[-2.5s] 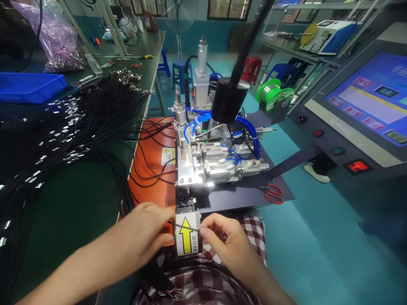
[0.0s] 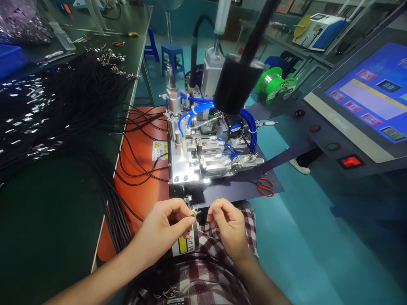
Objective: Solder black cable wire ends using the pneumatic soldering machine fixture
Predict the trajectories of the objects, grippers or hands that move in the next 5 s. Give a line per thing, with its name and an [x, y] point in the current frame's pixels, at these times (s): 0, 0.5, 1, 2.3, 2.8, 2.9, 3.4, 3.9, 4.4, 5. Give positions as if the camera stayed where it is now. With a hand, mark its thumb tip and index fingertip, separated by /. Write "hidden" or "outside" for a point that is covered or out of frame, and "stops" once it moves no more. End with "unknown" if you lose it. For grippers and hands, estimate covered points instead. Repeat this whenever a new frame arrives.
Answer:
left hand: [198, 219]/[192, 225] [193, 215]/[189, 224] [199, 212]/[197, 211] [198, 213]/[192, 220] stops
right hand: [214, 205]/[210, 219] [197, 214]/[203, 217] [198, 211]/[198, 217] [201, 208]/[203, 216] [200, 211]/[202, 217] [200, 212]/[202, 218] [200, 210]/[203, 217] [200, 211]/[203, 218] [200, 211]/[202, 217] [197, 214]/[199, 218]

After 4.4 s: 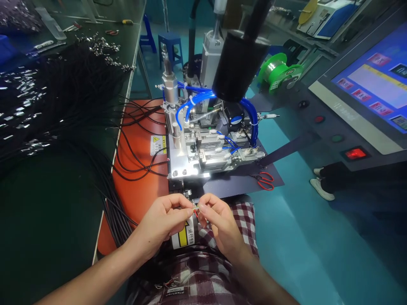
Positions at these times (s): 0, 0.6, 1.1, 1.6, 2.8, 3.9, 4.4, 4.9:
black cable with stripped wire ends: [193, 208] [193, 209] [193, 209] [193, 209] [192, 210] [186, 194] [188, 191] [188, 191]
left hand: [196, 207]/[192, 212] [196, 208]/[191, 214] [195, 207]/[192, 214] [195, 208]/[191, 215] [195, 209]/[190, 214] [180, 197]/[187, 196] [174, 199]/[188, 192] [177, 197]/[187, 191]
right hand: [199, 205]/[201, 211] [195, 209]/[198, 212] [197, 208]/[199, 211] [196, 208]/[198, 211] [195, 210]/[197, 213] [192, 191]/[195, 197] stops

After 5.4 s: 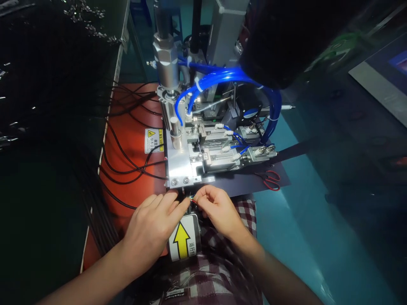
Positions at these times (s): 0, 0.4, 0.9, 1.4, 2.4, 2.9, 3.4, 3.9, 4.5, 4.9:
black cable with stripped wire ends: [189, 199] [186, 200] [185, 201] [183, 199] [189, 205] [188, 204] [190, 203] [194, 203] [195, 211] [191, 223]
left hand: [178, 209]/[187, 198] [179, 209]/[187, 201] [179, 209]/[187, 201] [178, 209]/[185, 202] [177, 209]/[187, 201] [176, 208]/[185, 202] [175, 209]/[186, 202] [176, 212]/[188, 202] [176, 211]/[190, 201] [169, 215]/[183, 204]
right hand: [199, 198]/[197, 204] [196, 196]/[195, 200] [198, 195]/[197, 201] [191, 194]/[192, 200] [194, 199]/[196, 205] [194, 193]/[197, 204] [196, 192]/[197, 202] [195, 191]/[196, 200] [197, 189]/[196, 201] [197, 193]/[198, 205]

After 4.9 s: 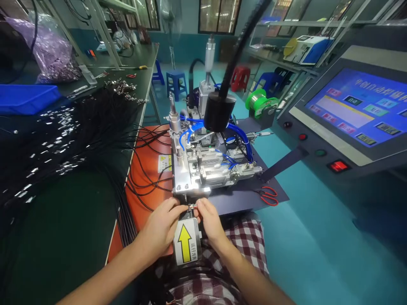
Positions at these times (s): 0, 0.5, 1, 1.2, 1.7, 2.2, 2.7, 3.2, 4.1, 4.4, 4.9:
black cable with stripped wire ends: [189, 207] [163, 193] stops
black cable with stripped wire ends: hidden hidden hidden hidden [171, 230] [192, 237] [198, 225] [199, 222] [200, 221] [200, 221] [201, 217]
left hand: [176, 214]/[187, 209] [160, 231]/[167, 212] [160, 222]/[166, 205] [154, 217]/[162, 205] [147, 232]/[151, 236] [190, 240]/[198, 226] [203, 227]/[203, 236] [200, 225]/[204, 233] [201, 224]/[206, 229] [201, 225]/[206, 229] [201, 221]/[206, 228]
right hand: [198, 199]/[199, 210] [205, 203]/[207, 217] [211, 207]/[213, 219] [214, 208]/[216, 221] [208, 219]/[210, 220] [196, 235]/[195, 231] [216, 217]/[212, 222] [207, 221]/[208, 231] [206, 221]/[208, 231] [206, 222]/[207, 226] [218, 209]/[214, 221]

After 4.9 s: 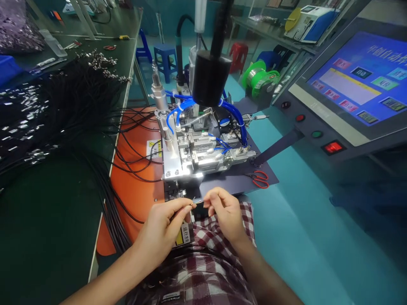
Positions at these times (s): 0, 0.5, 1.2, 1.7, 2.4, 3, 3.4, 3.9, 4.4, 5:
black cable with stripped wire ends: [192, 204] [191, 203] [190, 204] [188, 203] [185, 205] [190, 205] [191, 207] [192, 209] [193, 214] [191, 207]
left hand: [191, 208]/[197, 214] [191, 205]/[192, 218] [191, 205]/[189, 221] [190, 200]/[191, 196] [187, 196]/[186, 202] [192, 205]/[191, 208] [193, 206]/[192, 210] [192, 207]/[191, 213] [195, 211]/[194, 217] [194, 208]/[193, 211]
right hand: [210, 195]/[205, 207] [200, 197]/[198, 201] [194, 205]/[194, 215] [187, 206]/[188, 214] [186, 210]/[185, 219] [198, 202]/[198, 207] [196, 206]/[198, 212] [197, 209]/[198, 210] [196, 209]/[198, 212] [196, 207]/[197, 209]

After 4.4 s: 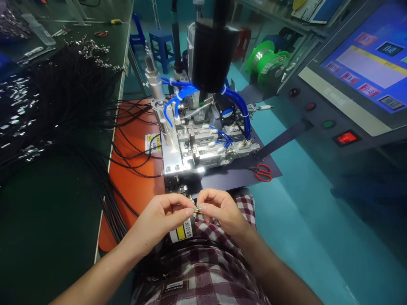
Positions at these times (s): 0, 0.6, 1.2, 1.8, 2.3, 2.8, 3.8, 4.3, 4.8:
black cable with stripped wire ends: [194, 210] [192, 204] [191, 202] [190, 199] [183, 188] stops
left hand: [196, 208]/[196, 213] [195, 204]/[194, 208] [193, 203]/[192, 209] [189, 201]/[190, 203] [169, 194]/[180, 190] [164, 196]/[181, 188] stops
right hand: [198, 206]/[200, 209] [198, 203]/[198, 206] [197, 199]/[197, 203] [194, 196]/[196, 203] [190, 183]/[192, 190] stops

